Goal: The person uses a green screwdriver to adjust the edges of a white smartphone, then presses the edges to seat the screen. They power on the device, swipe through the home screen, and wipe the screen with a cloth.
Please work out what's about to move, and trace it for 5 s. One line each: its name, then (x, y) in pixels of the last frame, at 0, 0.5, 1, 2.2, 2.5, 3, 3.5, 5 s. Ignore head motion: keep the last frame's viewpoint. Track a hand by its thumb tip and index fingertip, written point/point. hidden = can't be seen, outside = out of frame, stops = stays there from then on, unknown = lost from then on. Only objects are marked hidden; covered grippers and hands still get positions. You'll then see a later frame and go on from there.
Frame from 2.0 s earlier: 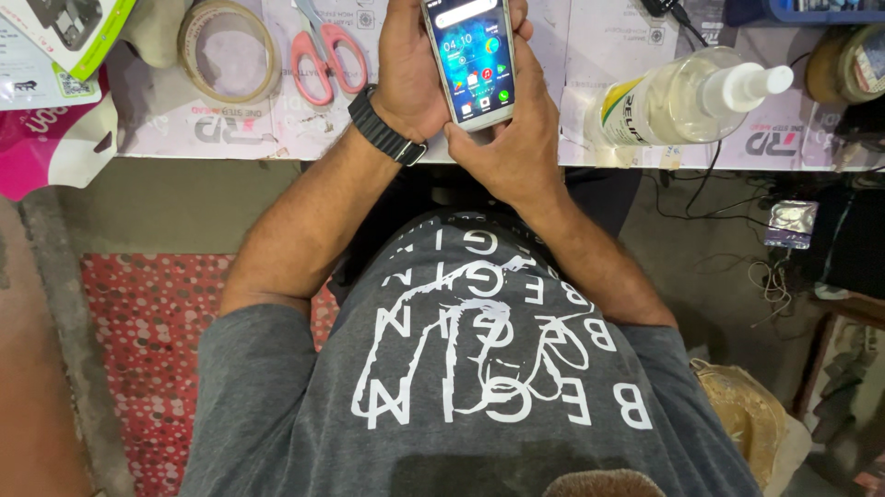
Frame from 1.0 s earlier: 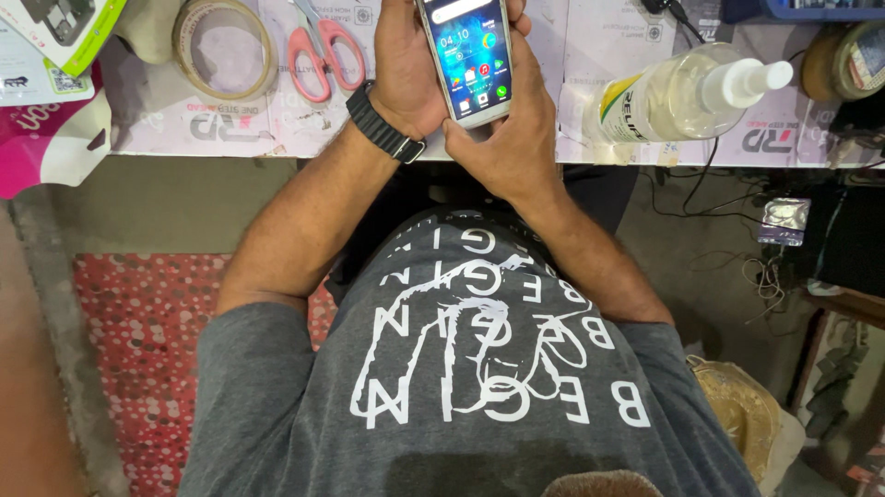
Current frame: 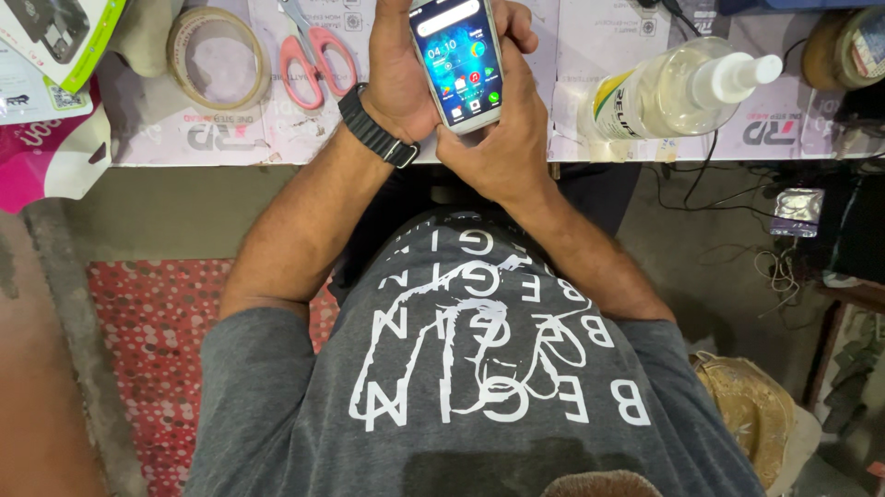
white smartphone: (458, 58) (462, 58) (499, 30) (488, 47) stops
clear spray bottle: (669, 92) (669, 92) (669, 92) (687, 93) (599, 141) (590, 144) (622, 118) (636, 96)
left hand: outside/(491, 34) outside/(500, 17) (482, 2)/outside unknown
right hand: (443, 120)/(496, 34) (445, 115)/(499, 26) (473, 110)/(544, 16) (640, 117)/(745, 26) (629, 182)/(649, 65) (639, 173)/(662, 32) (577, 115)/(615, 16) (586, 77)/outside

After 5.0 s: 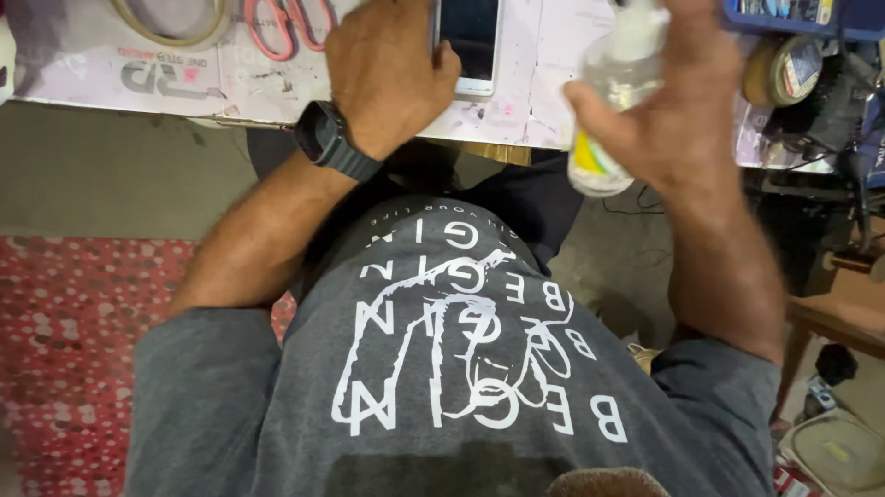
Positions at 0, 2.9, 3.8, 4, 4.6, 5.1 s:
white smartphone: (469, 30) hidden outside outside outside outside
clear spray bottle: (617, 99) (682, 43) stops
cream cleaning cloth: hidden (472, 80) (481, 27) (459, 8) outside outside
left hand: (445, 43)/(426, 7) outside outside outside outside outside
right hand: (570, 76)/outside (459, 43)/outside (491, 29)/outside outside outside (462, 19)/outside

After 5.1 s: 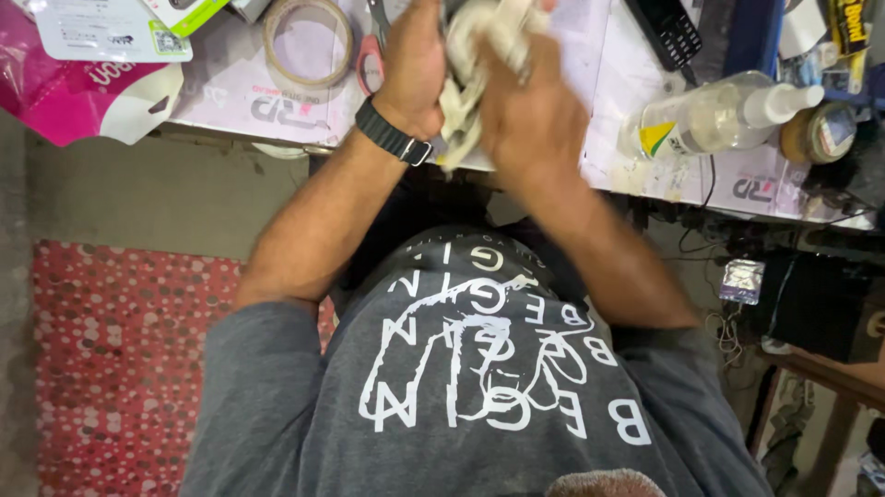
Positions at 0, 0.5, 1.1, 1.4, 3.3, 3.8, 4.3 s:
white smartphone: (455, 19) (453, 28) (452, 37) (451, 41) hidden (459, 21) (451, 39)
cream cleaning cloth: (484, 58) (471, 74) (472, 70) (488, 71) (457, 91) (481, 72) (490, 173)
left hand: outside (439, 0)/(506, 8) outside/(504, 7) outside unknown
right hand: (496, 81)/(481, 38) (484, 47)/(471, 8) (472, 76)/(462, 30) (483, 98)/(483, 41) (483, 82)/(487, 55) (473, 119)/(482, 53) (489, 139)/(477, 116)

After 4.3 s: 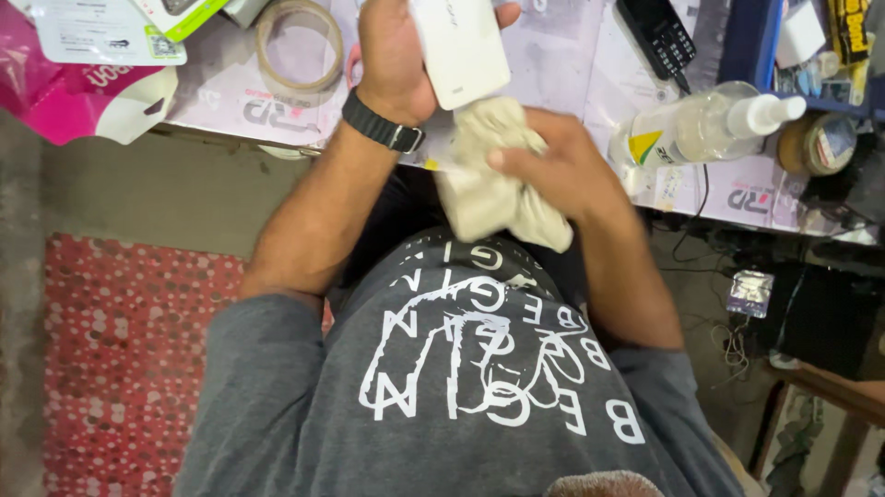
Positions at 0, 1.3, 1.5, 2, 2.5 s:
white smartphone: (459, 39) (465, 56) (449, 59) (458, 62) (456, 59)
cream cleaning cloth: (495, 173) (479, 89) (502, 92) (481, 81) (468, 101)
right hand: (495, 138)/(484, 116) (487, 29)/(497, 16) (496, 102)/(496, 62) (483, 86)/(477, 39) (478, 91)/(470, 61)

